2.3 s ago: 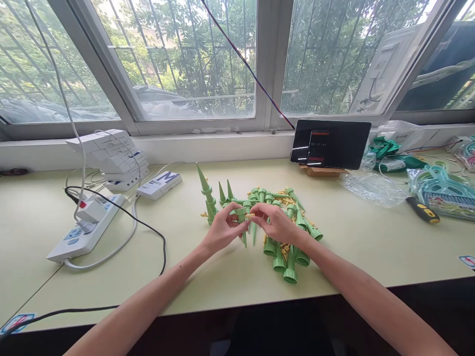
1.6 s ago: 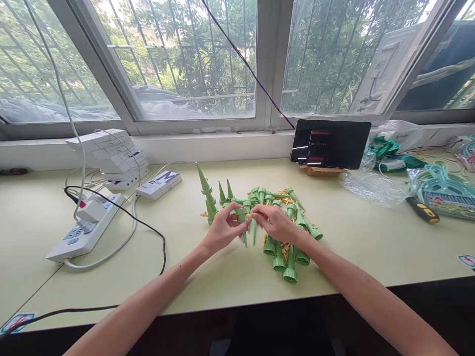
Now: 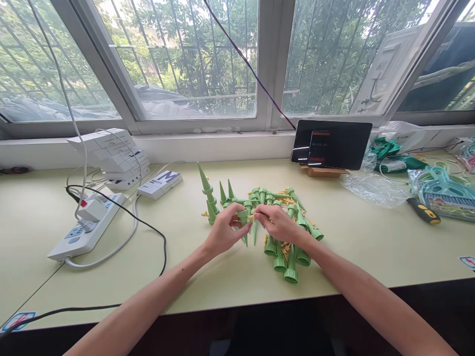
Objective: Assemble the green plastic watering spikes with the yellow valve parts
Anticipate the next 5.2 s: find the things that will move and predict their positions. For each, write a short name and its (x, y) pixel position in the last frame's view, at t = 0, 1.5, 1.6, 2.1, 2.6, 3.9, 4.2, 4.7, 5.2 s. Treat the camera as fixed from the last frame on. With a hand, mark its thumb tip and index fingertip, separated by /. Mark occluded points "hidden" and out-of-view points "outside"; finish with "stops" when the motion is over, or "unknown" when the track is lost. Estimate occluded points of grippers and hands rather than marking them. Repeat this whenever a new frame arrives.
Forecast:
green plastic watering spike: (244, 222) (257, 223) (257, 224) (257, 227) (256, 224) (205, 194) stops
left hand: (252, 224)/(246, 214) (254, 225)/(255, 216) (254, 227)/(256, 218) (257, 234)/(259, 214) (256, 232)/(265, 216) (208, 191)/(204, 201) (207, 193)/(201, 205) (207, 190)/(200, 206) (206, 189)/(198, 209)

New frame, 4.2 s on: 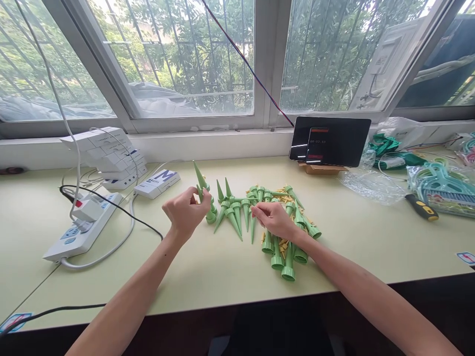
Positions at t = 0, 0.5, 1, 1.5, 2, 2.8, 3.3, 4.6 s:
left hand: (203, 192)/(197, 204) (203, 189)/(196, 205) (202, 188)/(195, 208) (199, 188)/(197, 188) (253, 234)/(251, 240) (249, 226)/(242, 237) (248, 224)/(244, 232) (249, 224)/(244, 234)
right hand: (252, 208)/(257, 222) (251, 209)/(257, 222) (251, 210)/(258, 223) (251, 210)/(261, 224) (250, 211)/(259, 223) (256, 208)/(254, 206) (261, 207)/(257, 201) (255, 214)/(249, 208)

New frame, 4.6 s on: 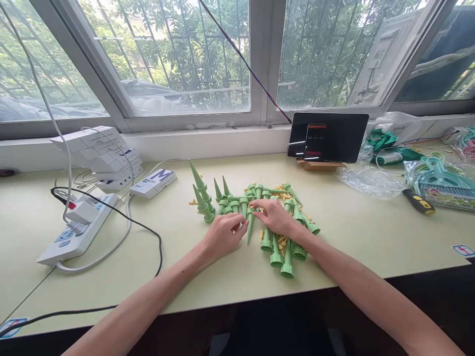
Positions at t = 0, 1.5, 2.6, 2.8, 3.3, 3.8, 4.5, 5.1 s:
green plastic watering spike: (251, 219) (245, 222) (241, 216) (243, 216) (239, 216) stops
small yellow valve: hidden hidden (250, 207) (250, 208) (250, 208) (251, 214) (250, 217) (250, 218)
left hand: (247, 222)/(242, 232) (250, 222)/(247, 207) (241, 210)/(240, 205) (243, 211)/(242, 206) (242, 211)/(240, 205) stops
right hand: (254, 213)/(247, 207) (249, 214)/(242, 212) (254, 209)/(249, 209) (253, 211)/(248, 212) (252, 211)/(249, 216) (253, 210)/(250, 213) (254, 215)/(250, 218) (255, 217)/(252, 221)

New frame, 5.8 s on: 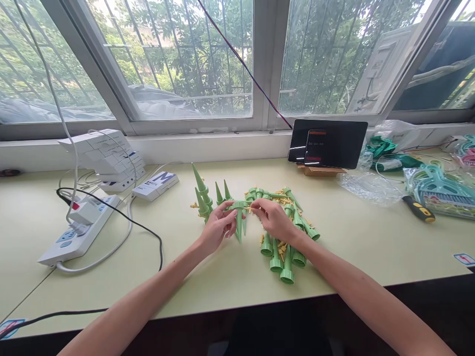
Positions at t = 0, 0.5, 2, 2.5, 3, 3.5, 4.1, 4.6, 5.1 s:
left hand: (239, 210)/(239, 206) (238, 207)/(237, 205) (237, 204)/(238, 209) (236, 205)/(242, 206) (236, 205)/(240, 204) (236, 204)/(236, 210) (239, 207)/(238, 216) stops

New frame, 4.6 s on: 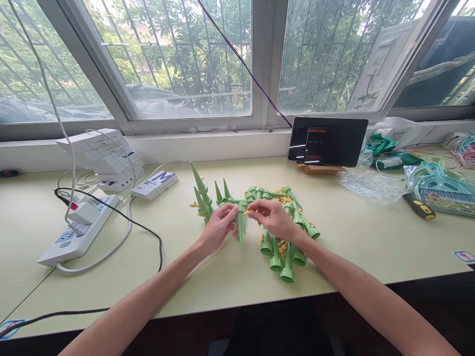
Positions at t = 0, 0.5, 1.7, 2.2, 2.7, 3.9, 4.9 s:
left hand: (239, 208)/(239, 215) (242, 213)/(241, 213) (244, 214)/(244, 219) stops
right hand: (248, 213)/(247, 214) (248, 212)/(249, 214) (251, 213)/(249, 217) (252, 214)/(249, 218) (251, 216)/(250, 221) stops

